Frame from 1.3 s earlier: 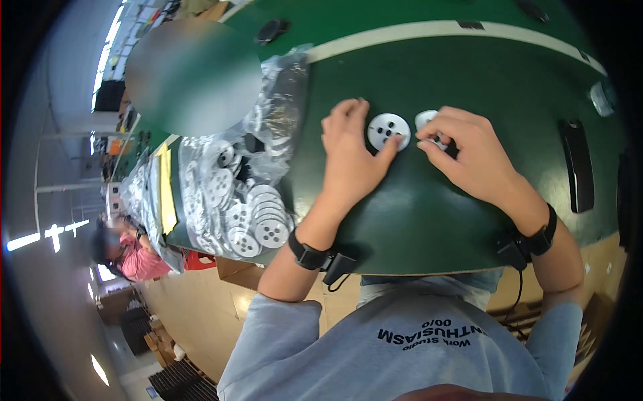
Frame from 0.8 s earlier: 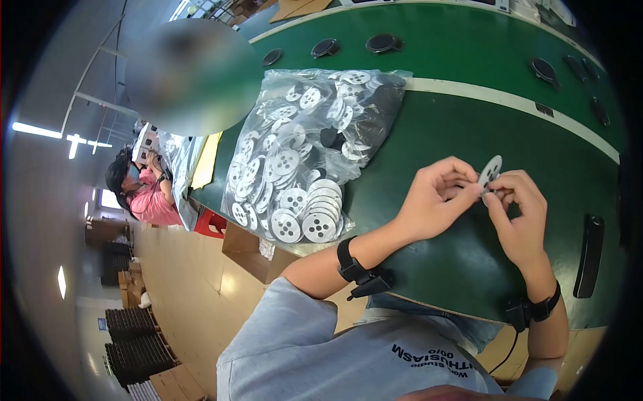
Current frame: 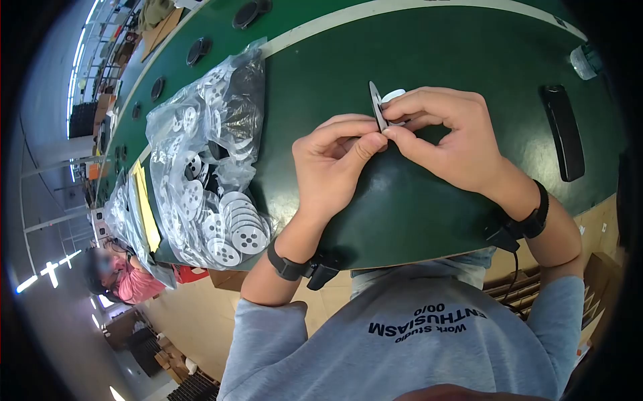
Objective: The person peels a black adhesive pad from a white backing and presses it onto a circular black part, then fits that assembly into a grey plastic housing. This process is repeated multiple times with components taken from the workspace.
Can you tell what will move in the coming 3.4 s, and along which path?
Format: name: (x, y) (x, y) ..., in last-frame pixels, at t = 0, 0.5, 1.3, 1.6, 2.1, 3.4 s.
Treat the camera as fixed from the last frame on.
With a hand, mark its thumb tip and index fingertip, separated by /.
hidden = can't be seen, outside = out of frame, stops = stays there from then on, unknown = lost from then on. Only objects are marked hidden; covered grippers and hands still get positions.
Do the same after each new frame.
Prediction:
round black adhesive pad with white backing: (377, 106) (374, 106) (379, 108) (384, 109) (382, 108) (357, 104)
left hand: (380, 138)/(378, 126) (380, 137)/(377, 126) (386, 140)/(384, 128) (385, 142)/(384, 128) (383, 140)/(382, 126) (323, 113)/(332, 117)
right hand: (396, 129)/(392, 114) (397, 127)/(393, 118) (403, 137)/(405, 128) (405, 135)/(406, 127) (401, 135)/(405, 128) (411, 92)/(419, 73)

